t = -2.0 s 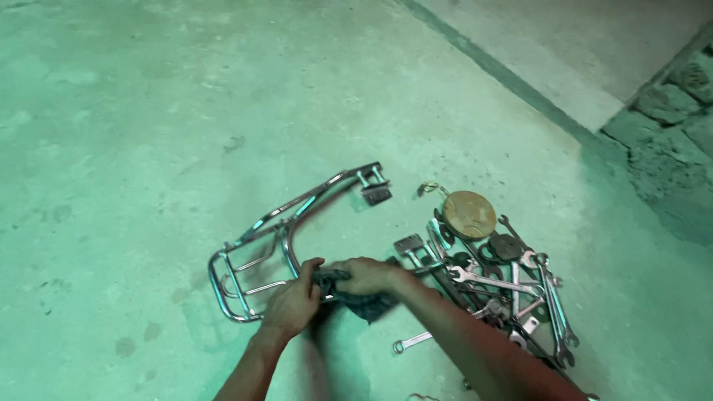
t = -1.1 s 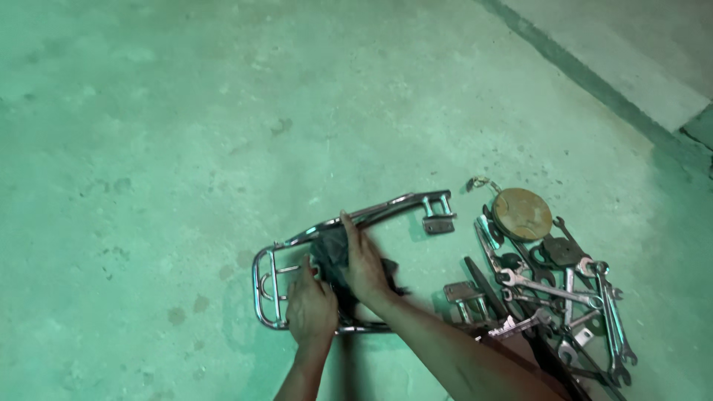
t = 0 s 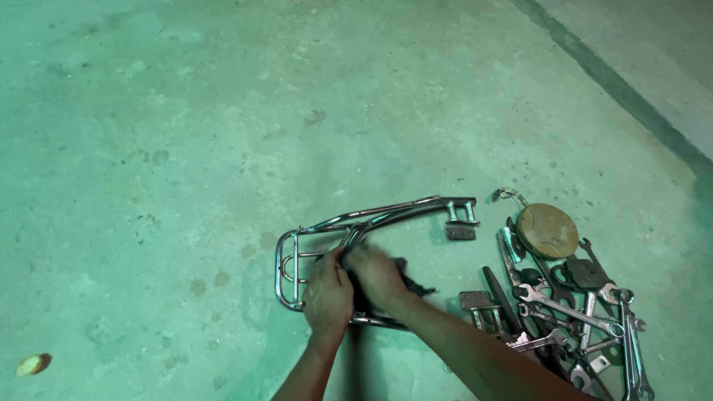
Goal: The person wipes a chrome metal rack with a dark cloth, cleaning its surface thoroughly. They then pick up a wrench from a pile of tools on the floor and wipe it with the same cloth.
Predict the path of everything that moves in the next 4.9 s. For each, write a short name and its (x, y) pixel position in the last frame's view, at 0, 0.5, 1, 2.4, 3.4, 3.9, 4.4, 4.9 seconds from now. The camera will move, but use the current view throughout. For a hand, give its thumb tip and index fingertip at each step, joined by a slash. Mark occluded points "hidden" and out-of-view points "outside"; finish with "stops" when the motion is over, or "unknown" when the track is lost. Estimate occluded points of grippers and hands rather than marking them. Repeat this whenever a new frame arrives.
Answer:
chrome metal rack: (359, 265) (361, 261) (357, 265) (362, 264) (347, 263) (341, 265) (345, 260) (363, 242)
dark checked cloth: (381, 278) (385, 266) (381, 271) (336, 259) (394, 308) (435, 314) (427, 304) (426, 215)
left hand: (338, 268)/(337, 249) (338, 267)/(340, 250) (342, 265)/(334, 237) (341, 254)/(304, 232) (372, 281)/(369, 257) (419, 294)/(408, 282) (413, 323)/(400, 308) (390, 260)/(392, 234)
right hand: (360, 273)/(348, 258) (357, 272)/(352, 258) (356, 288)/(353, 271) (329, 264)/(326, 246) (417, 324)/(404, 311) (459, 341)/(450, 327) (427, 353)/(440, 306) (454, 251)/(442, 219)

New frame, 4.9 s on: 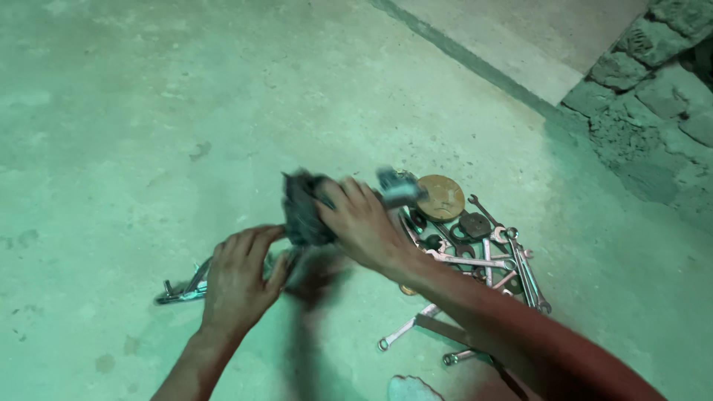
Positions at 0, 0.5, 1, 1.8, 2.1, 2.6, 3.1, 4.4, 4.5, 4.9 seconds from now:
chrome metal rack: (273, 251) (253, 217) (248, 223) (207, 233) (226, 232) stops
dark checked cloth: (309, 208) (272, 162) (324, 241) (298, 277) (356, 241) (422, 224) (443, 250) (401, 256) (395, 256) (410, 270)
left hand: (283, 261)/(277, 235) (242, 199)/(239, 189) (242, 219)/(236, 200) (229, 239)/(173, 247) (357, 240)/(348, 233) (405, 226)/(406, 214) (434, 249)/(433, 234) (383, 245)/(392, 250) (382, 244)/(390, 247) (382, 241)/(395, 253)
right hand: (344, 234)/(323, 208) (279, 180)/(285, 150) (318, 234)/(324, 225) (311, 258)/(320, 254) (378, 250)/(364, 244) (438, 234)/(421, 231) (444, 256)/(464, 238) (406, 243)/(410, 240) (404, 239)/(408, 240) (436, 249)/(425, 244)

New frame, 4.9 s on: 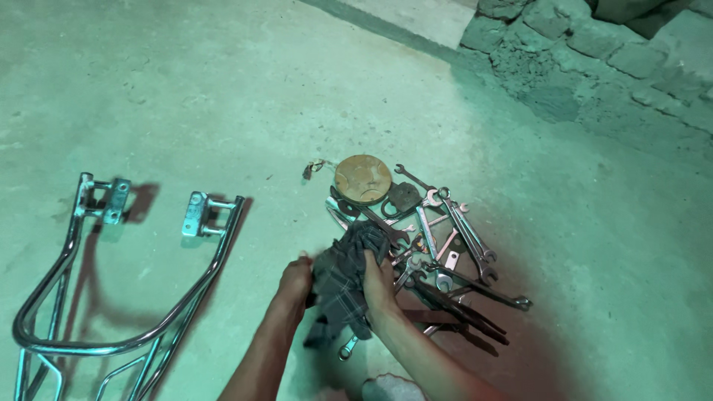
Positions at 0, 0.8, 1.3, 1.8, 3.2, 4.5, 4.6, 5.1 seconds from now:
dark checked cloth: (345, 281) (412, 215) (332, 216) (304, 261) (260, 231) (289, 246) (278, 246) (233, 317)
silver combination wrench: hidden (337, 231) (320, 248) (314, 234) (252, 280) (267, 283) (252, 290) (240, 257)
left hand: (309, 256)/(327, 263) (337, 262)/(339, 251) (290, 251)/(319, 270) (273, 253)/(309, 287) (205, 306)/(256, 303) (254, 315)/(262, 298) (241, 309)/(254, 303) (172, 311)/(233, 302)
right hand: (367, 251)/(354, 247) (401, 218)/(402, 214) (330, 246)/(328, 214) (326, 287)/(313, 242) (289, 255)/(260, 228) (288, 246)/(283, 234) (268, 286)/(269, 254) (247, 315)/(218, 305)

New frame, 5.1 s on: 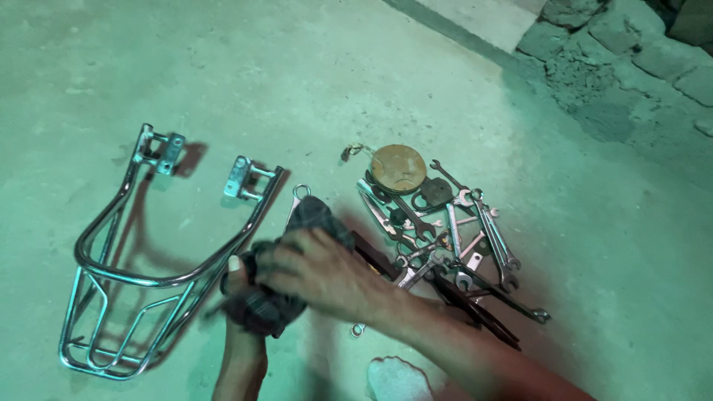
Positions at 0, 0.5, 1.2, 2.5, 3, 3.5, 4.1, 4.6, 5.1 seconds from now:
dark checked cloth: (284, 273) (293, 206) (339, 202) (337, 205) (310, 213) (326, 204) (315, 210) (326, 211) (310, 190)
silver combination wrench: (292, 223) (274, 254) (291, 244) (294, 243) (291, 241) (288, 239) (285, 242) (283, 245) (270, 239)
left hand: (234, 257)/(282, 262) (245, 261)/(279, 269) (268, 262)/(280, 267) (280, 264)/(282, 264) (271, 262)/(269, 256) (272, 262)/(270, 257) (269, 260)/(275, 250) (266, 263)/(278, 259) (258, 267)/(275, 272)
right hand: (296, 274)/(273, 260) (315, 209)/(314, 167) (337, 206)/(332, 191) (326, 210)/(323, 195) (328, 204)/(319, 197) (328, 206)/(328, 193) (324, 193)/(321, 187) (335, 202)/(328, 187) (314, 222)/(310, 201)

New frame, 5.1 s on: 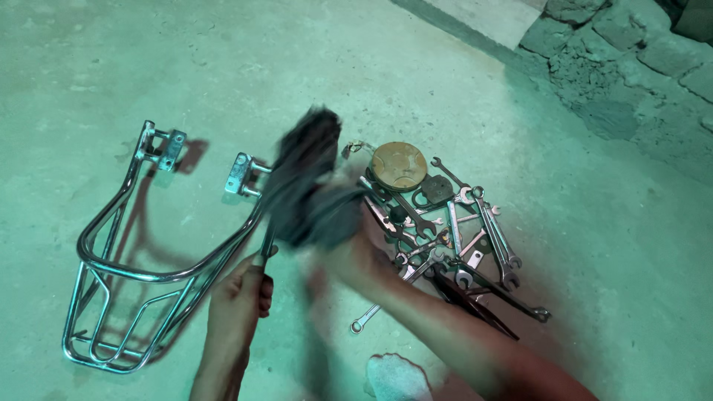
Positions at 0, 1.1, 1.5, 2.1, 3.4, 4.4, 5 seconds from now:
dark checked cloth: (310, 187) (265, 216) (266, 221) (299, 177) (284, 171) (243, 239) (291, 207)
silver combination wrench: (270, 236) (265, 260) (272, 239) (295, 243) (271, 240) hidden (234, 230)
left hand: (258, 264)/(275, 269) (218, 250)/(275, 268) (228, 247)/(283, 273) (240, 254)/(300, 258) (209, 255)/(264, 254) (192, 254)/(247, 239) (250, 243)/(258, 222)
right hand: (314, 219)/(310, 198) (265, 240)/(278, 195) (281, 252)/(268, 222) (314, 210)/(301, 175) (296, 197)/(287, 153) (263, 291)/(258, 248) (315, 197)/(304, 189)

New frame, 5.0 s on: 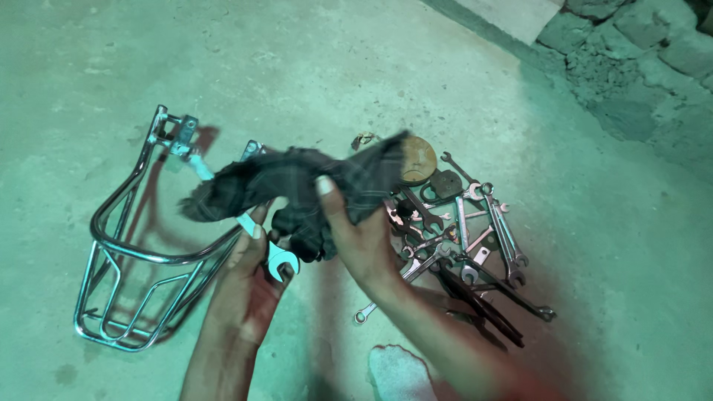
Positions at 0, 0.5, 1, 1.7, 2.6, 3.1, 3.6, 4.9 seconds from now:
dark checked cloth: (301, 195) (251, 224) (253, 197) (275, 224) (306, 229) (301, 201) (305, 202) (304, 161)
silver combination wrench: (242, 217) (206, 231) (189, 241) (193, 253) (232, 229) (279, 218) (285, 207) (286, 211)
left hand: (258, 230)/(266, 210) (262, 236)/(255, 223) (250, 230)/(238, 217) (261, 235)/(256, 233) (260, 219)/(272, 221) (277, 240)/(269, 244) (275, 238)/(274, 234) (283, 229)/(279, 229)
right hand: (325, 185)/(313, 177) (291, 231)/(297, 208) (307, 204)/(292, 195) (307, 236)/(294, 197) (316, 214)/(318, 182) (328, 193)/(314, 159) (321, 176)/(316, 164) (336, 180)/(323, 146)

